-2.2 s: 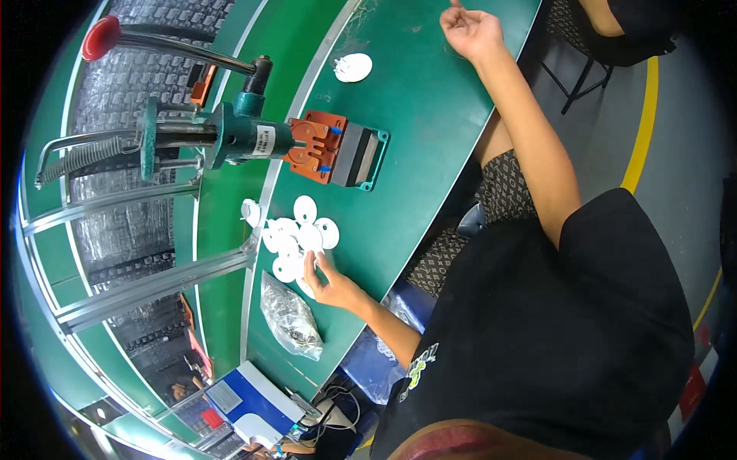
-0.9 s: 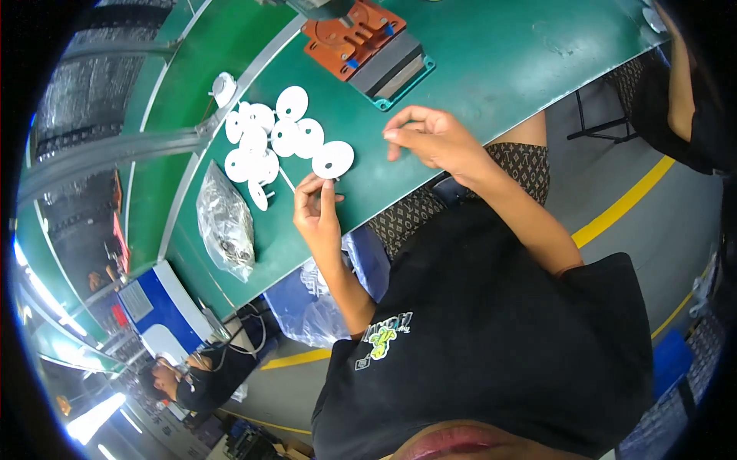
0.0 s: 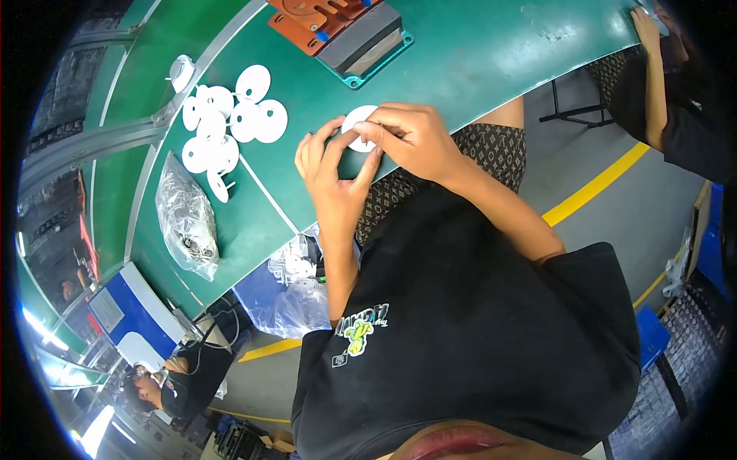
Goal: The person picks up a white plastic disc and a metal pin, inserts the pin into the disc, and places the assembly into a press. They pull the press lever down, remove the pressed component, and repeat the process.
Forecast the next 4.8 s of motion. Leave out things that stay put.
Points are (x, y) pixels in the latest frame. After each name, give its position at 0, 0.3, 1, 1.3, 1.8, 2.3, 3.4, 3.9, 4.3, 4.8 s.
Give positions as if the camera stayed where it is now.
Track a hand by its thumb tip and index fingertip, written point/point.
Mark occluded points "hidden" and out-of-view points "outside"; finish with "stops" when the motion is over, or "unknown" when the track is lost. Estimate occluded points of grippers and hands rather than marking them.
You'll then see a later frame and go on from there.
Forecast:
white plastic disc: (360, 127) (361, 128) (363, 129) (352, 112) (320, 6) outside outside stops
left hand: (377, 152)/(356, 132) (376, 153)/(358, 133) (368, 155)/(349, 131) (354, 135)/(330, 105) (319, 28)/(311, 11) (325, 31)/(306, 5) outside (146, 27)/outside (338, 21)/outside (317, 24)/outside
right hand: (361, 130)/(359, 126) (363, 129)/(361, 126) (358, 161)/(357, 137) (374, 85)/(387, 53) (364, 69)/(401, 21) (363, 76)/(392, 18) (365, 77)/(370, 32) (374, 79)/(388, 26) (378, 76)/(392, 28) (381, 73)/(392, 24)

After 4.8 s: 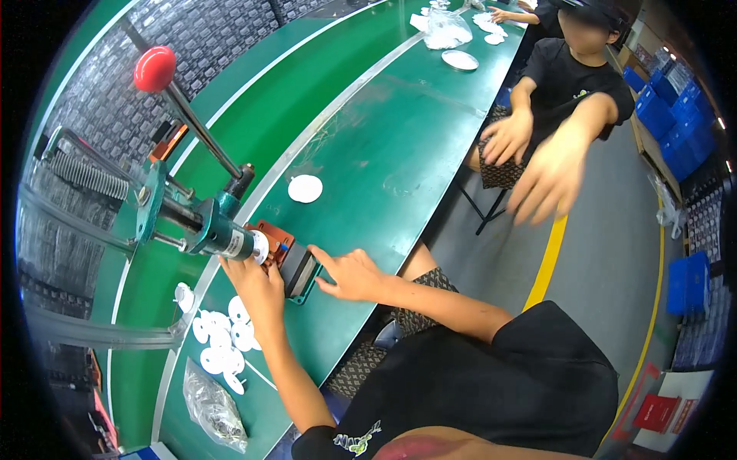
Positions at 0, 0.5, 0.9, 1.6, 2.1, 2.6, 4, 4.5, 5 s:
white plastic disc: (258, 246) (257, 249) (261, 253) (350, 223) (300, 175) stops
white plastic disc: (257, 336) (257, 336) (257, 336) (257, 336) (257, 336) (261, 331) (320, 326) stops
left hand: (266, 262)/(249, 241) (268, 258)/(243, 234) (272, 258)/(246, 239) (318, 295)/(325, 287) (302, 342)/(305, 337) (275, 333)/(257, 328) (340, 321)/(302, 308) stops
right hand: (319, 281)/(312, 244) (320, 280)/(314, 245) (319, 279)/(312, 242) (347, 245)/(356, 205) (307, 183)/(322, 165) (366, 230)/(357, 226) (324, 299)/(328, 299) (320, 300)/(327, 299) (315, 301)/(321, 301)

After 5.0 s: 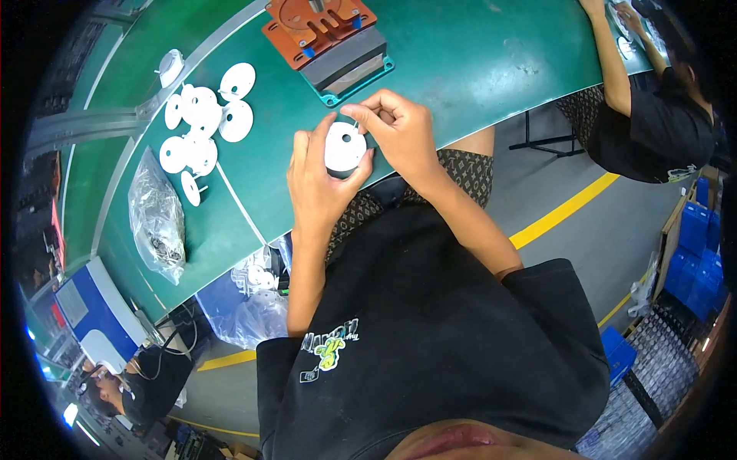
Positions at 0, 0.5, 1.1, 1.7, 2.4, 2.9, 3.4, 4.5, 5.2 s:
white plastic disc: (344, 146) (346, 149) (349, 125) (328, 45) (328, 20) (327, 3) (327, 3) (317, 9) (309, 81)
left hand: (367, 155)/(335, 116) (365, 156)/(333, 117) (340, 145)/(336, 116) (323, 77)/(322, 54) outside unknown
right hand: (349, 112)/(355, 116) (349, 121)/(357, 120) (350, 130)/(351, 144) (368, 116)/(357, 94) (347, 102)/(379, 52) (336, 101)/(370, 47) (356, 92)/(380, 55) (343, 101)/(380, 58) (347, 112)/(384, 34)

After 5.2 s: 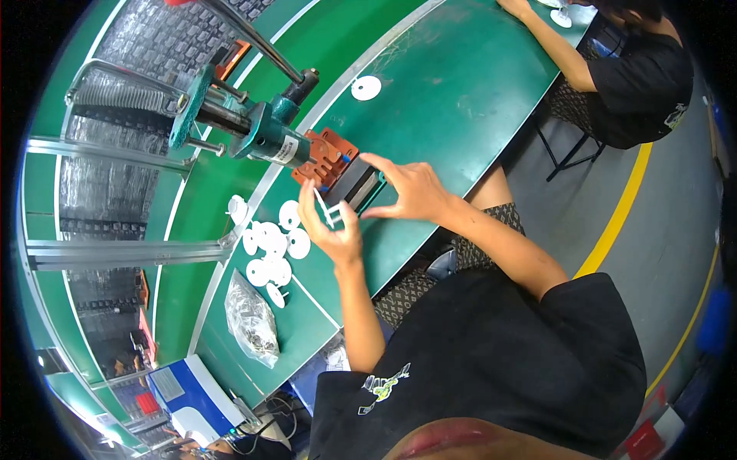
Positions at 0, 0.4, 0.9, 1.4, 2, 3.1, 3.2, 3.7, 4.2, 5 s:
white plastic disc: (325, 209) (356, 205) (380, 86) (368, 86) stops
white plastic disc: (297, 243) (297, 243) (293, 241) (302, 241) (313, 242) (337, 231) stops
small metal pin: hidden hidden hidden hidden hidden (360, 222) (361, 218) (368, 226) (355, 229) (344, 237)
left hand: (347, 198)/(313, 180) (352, 205)/(365, 189) (313, 251)/(298, 242) (317, 244)/(298, 235) (306, 244)/(299, 238) (358, 243)/(339, 230) stops
right hand: (365, 219)/(363, 156) (371, 220)/(356, 182) (379, 100)/(389, 73) (370, 98)/(376, 68) (418, 151)/(401, 137) (363, 221)/(362, 213) (365, 220)/(366, 211) (371, 226)/(365, 218) (360, 229)/(353, 225) (348, 234)/(346, 231)

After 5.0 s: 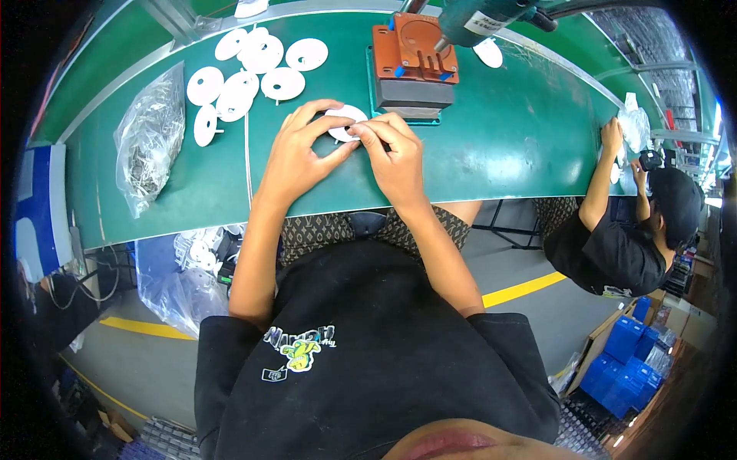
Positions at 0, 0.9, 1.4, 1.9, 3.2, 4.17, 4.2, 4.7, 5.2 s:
white plastic disc: (347, 123) (407, 53) (419, 40) (419, 40) (405, 31) (484, 119) (494, 112) (499, 57) (498, 55)
press lever with red knob: (610, 5) (610, 5) (610, 5) outside outside stops
left hand: (351, 144)/(349, 122) (394, 72)/(410, 51) (430, 63)/(422, 67) unknown
right hand: (357, 130)/(357, 125) (431, 147)/(463, 130) (385, 122)/(440, 70) (383, 121)/(435, 71) (382, 118)/(431, 75) (435, 130)/(457, 116) (453, 116)/(473, 105) (474, 60)/(502, 51) (466, 127)/(487, 106)

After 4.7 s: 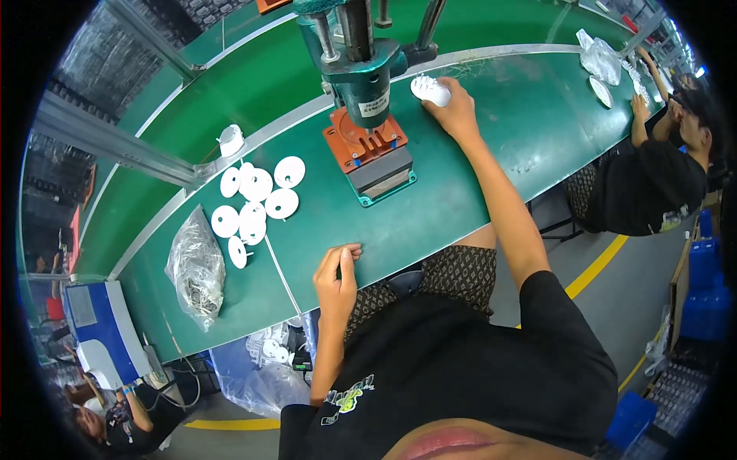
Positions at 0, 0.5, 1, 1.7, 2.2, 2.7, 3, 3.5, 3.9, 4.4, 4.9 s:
left hand: (344, 251)/(352, 248) (244, 280)/(238, 273) (205, 288)/(193, 277) (196, 284)/(192, 284) (186, 289)/(184, 287) (181, 292)/(179, 288) (180, 295)/(175, 285) (350, 235)/(354, 228) (353, 234)/(357, 226) (358, 233)/(356, 224) (361, 236)/(337, 206)
right hand: (423, 104)/(441, 80) (442, 169)/(451, 141) unknown

